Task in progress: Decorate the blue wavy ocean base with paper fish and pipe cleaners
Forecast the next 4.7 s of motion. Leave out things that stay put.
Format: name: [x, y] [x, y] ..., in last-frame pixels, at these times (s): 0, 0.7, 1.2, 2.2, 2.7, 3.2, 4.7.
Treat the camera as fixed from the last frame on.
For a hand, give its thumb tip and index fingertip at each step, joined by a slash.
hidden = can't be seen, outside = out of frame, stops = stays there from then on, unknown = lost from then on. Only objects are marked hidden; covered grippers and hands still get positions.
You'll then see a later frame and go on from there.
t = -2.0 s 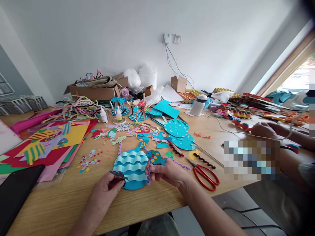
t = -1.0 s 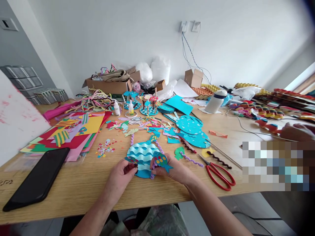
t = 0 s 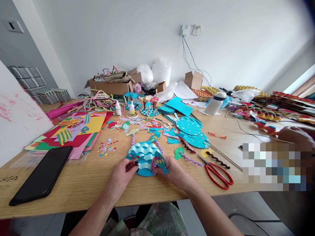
blue paper fish on brown pipe cleaner: [132, 159] [132, 160] [132, 160] [132, 161] [132, 161] [131, 161] [128, 145]
blue paper fish on purple pipe cleaner: [159, 163] [161, 165] [162, 167] [155, 169] [156, 167] [156, 164] [166, 141]
left hand: [137, 166]/[136, 166] [138, 166]/[137, 165] [137, 166]/[138, 164] [137, 166]/[137, 165] [138, 167]/[139, 163] [138, 167]/[139, 164] [139, 154]/[136, 152]

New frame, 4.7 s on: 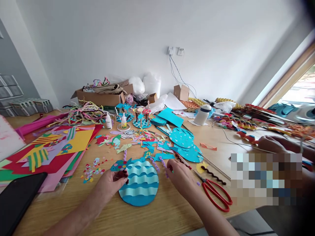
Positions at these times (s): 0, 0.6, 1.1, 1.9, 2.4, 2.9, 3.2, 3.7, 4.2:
blue paper fish on brown pipe cleaner: [120, 167] [116, 172] [113, 170] [108, 166] [114, 162] [113, 172] [112, 170] [107, 169] [109, 173]
glue bottle with yellow label: [124, 121] [124, 121] [125, 122] [151, 128] [165, 172] [144, 188] [139, 189] [136, 189] [138, 190]
right hand: [169, 168]/[168, 171] [128, 129]/[129, 128] [125, 125]/[127, 124] [153, 133]/[155, 131] [168, 173]/[166, 167] [142, 197]/[143, 184] [137, 199]/[139, 187] [132, 199]/[137, 191] [134, 202]/[138, 185]

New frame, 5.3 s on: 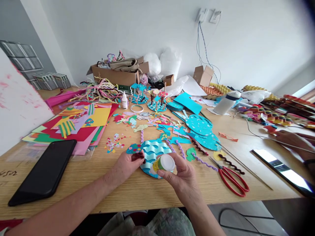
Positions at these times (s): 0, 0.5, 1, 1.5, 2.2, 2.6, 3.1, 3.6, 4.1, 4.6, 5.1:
blue paper fish on brown pipe cleaner: [134, 151] [134, 151] [134, 151] [128, 139] [127, 148] stops
left hand: [145, 159]/[145, 157] [145, 159]/[145, 157] [144, 159]/[145, 157] [135, 153]/[133, 150] [130, 172]/[135, 175] [144, 189]/[155, 177] [147, 190]/[155, 176] stops
right hand: [157, 170]/[161, 167] [156, 168]/[160, 168] [154, 165]/[159, 168] [155, 169]/[159, 165] [155, 167]/[155, 162] [155, 165]/[157, 161] [154, 165]/[155, 161] [155, 163]/[158, 162] [155, 165]/[158, 162] [153, 164]/[157, 166] [152, 165]/[155, 166]

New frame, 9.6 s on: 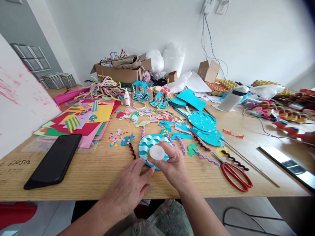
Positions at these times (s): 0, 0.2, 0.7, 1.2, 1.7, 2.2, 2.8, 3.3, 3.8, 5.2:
glue bottle with yellow label: [156, 154] [158, 154] [159, 153] [157, 155] [176, 156] [176, 158] [173, 158] [173, 158] [175, 159] [176, 158]
right hand: [150, 156]/[155, 160] [151, 156]/[156, 159] [151, 155]/[156, 159] [150, 156]/[155, 160] [169, 159]/[171, 157] [167, 160]/[171, 160] [166, 159]/[171, 163] [166, 158]/[171, 163] [166, 160]/[171, 163] [168, 162]/[171, 162]

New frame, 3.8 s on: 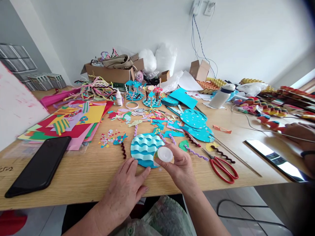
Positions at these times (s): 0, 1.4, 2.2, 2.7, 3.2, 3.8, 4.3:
glue bottle with yellow label: [163, 155] [165, 155] [163, 156] [164, 155] [162, 156] [170, 153] [165, 155]
right hand: [155, 157]/[160, 160] [157, 159]/[161, 158] [156, 156]/[162, 162] [155, 156]/[163, 161] [156, 156]/[161, 161] [161, 156]/[166, 158] [157, 157]/[162, 160]

